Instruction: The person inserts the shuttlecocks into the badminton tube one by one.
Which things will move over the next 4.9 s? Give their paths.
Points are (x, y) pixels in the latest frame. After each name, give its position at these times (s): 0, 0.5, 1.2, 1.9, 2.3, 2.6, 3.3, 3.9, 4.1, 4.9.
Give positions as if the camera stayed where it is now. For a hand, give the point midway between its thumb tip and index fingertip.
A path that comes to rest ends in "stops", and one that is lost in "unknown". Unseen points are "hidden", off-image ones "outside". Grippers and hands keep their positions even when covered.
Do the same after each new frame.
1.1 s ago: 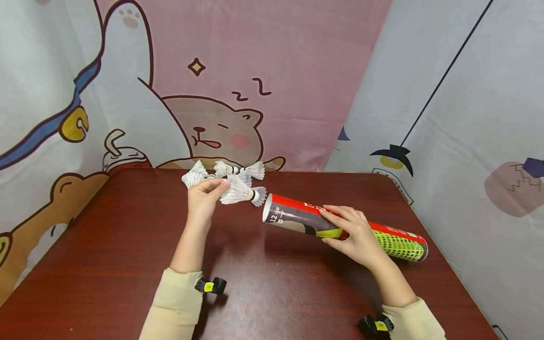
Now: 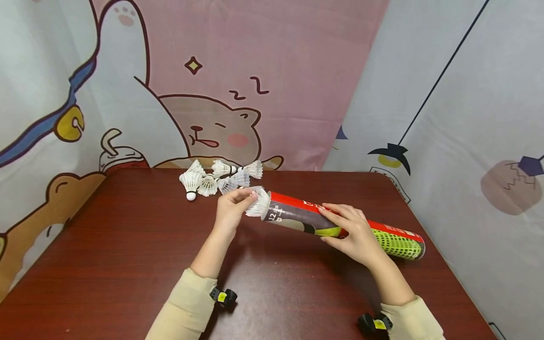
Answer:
bluish-white shuttlecock: (228, 185) (228, 185) (228, 185) (228, 185) (228, 185) (228, 185) (228, 185) (226, 186) (226, 185) (223, 198)
left hand: (262, 195) (268, 201) (273, 208) (267, 203) (247, 196) (232, 196) (226, 191) (227, 189) (227, 190) (220, 193)

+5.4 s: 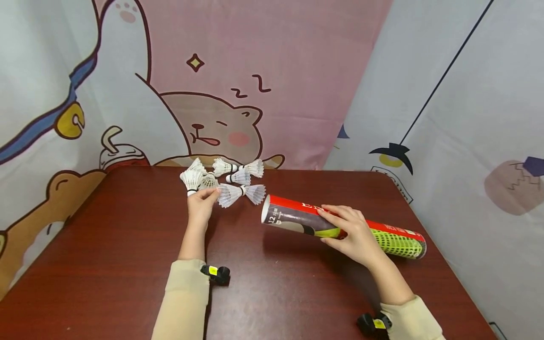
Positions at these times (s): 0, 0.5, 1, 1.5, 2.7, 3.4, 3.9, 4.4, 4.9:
bluish-white shuttlecock: (230, 195) (234, 195) (253, 202) (261, 208) hidden hidden hidden hidden hidden
left hand: (225, 190) (230, 188) (252, 194) (265, 198) (277, 204) (267, 195) (230, 186) (210, 185) (207, 181)

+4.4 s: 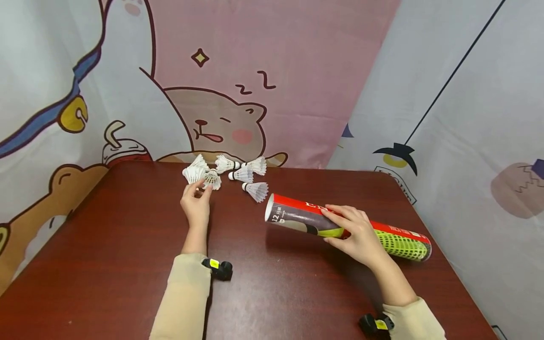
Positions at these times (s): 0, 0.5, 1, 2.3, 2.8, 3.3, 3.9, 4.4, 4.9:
ragged white feather shuttlecock: (212, 179) (212, 179) (212, 180) (214, 184) (216, 182) (232, 189) (251, 205) (249, 209) (259, 214)
left hand: (213, 182) (210, 178) (210, 176) (208, 178) (209, 181) (225, 185) (243, 204) (241, 207) (258, 211)

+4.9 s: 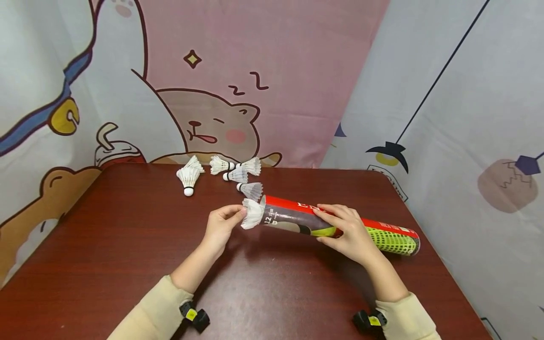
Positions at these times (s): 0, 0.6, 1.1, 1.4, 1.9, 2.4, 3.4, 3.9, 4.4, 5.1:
white feather shuttlecock: (188, 179) (188, 179) (188, 179) (188, 179) (188, 179) (188, 179) (189, 178) (191, 182) (196, 183) (211, 178)
left hand: (252, 211) (261, 213) (267, 212) (268, 215) (265, 209) (222, 187) (190, 171) (189, 175) (191, 177) (207, 180)

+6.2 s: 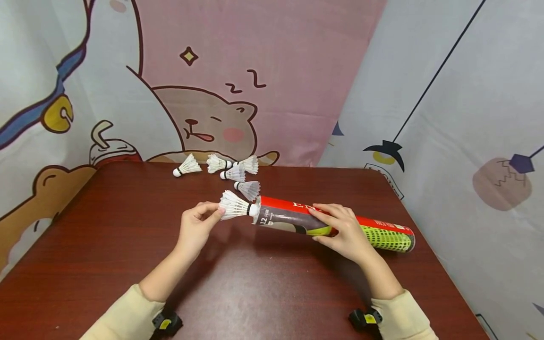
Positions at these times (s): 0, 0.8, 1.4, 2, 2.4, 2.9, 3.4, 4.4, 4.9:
white feather shuttlecock: (236, 206) (251, 210) (253, 210) (258, 206) hidden hidden hidden hidden hidden
left hand: (229, 210) (251, 215) (257, 215) (265, 216) (269, 218) (265, 215) (253, 198) (256, 188) (253, 189)

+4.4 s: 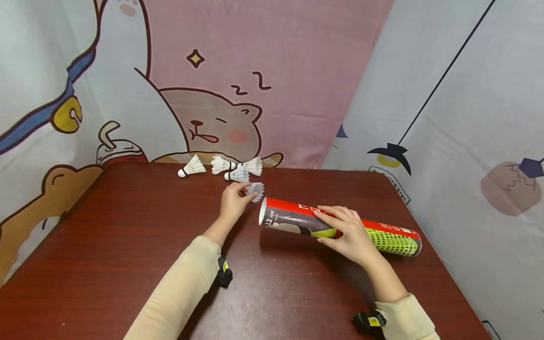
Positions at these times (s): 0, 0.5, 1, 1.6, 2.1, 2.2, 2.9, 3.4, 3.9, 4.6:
bluish-white shuttlecock: (254, 192) (254, 191) (251, 191) (246, 197) (246, 195) (246, 196) (244, 208) (241, 215) (247, 218) (257, 215)
left hand: (260, 189) (257, 190) (250, 190) (244, 190) (244, 189) (243, 190) (241, 201) (239, 209) (245, 212) (263, 213)

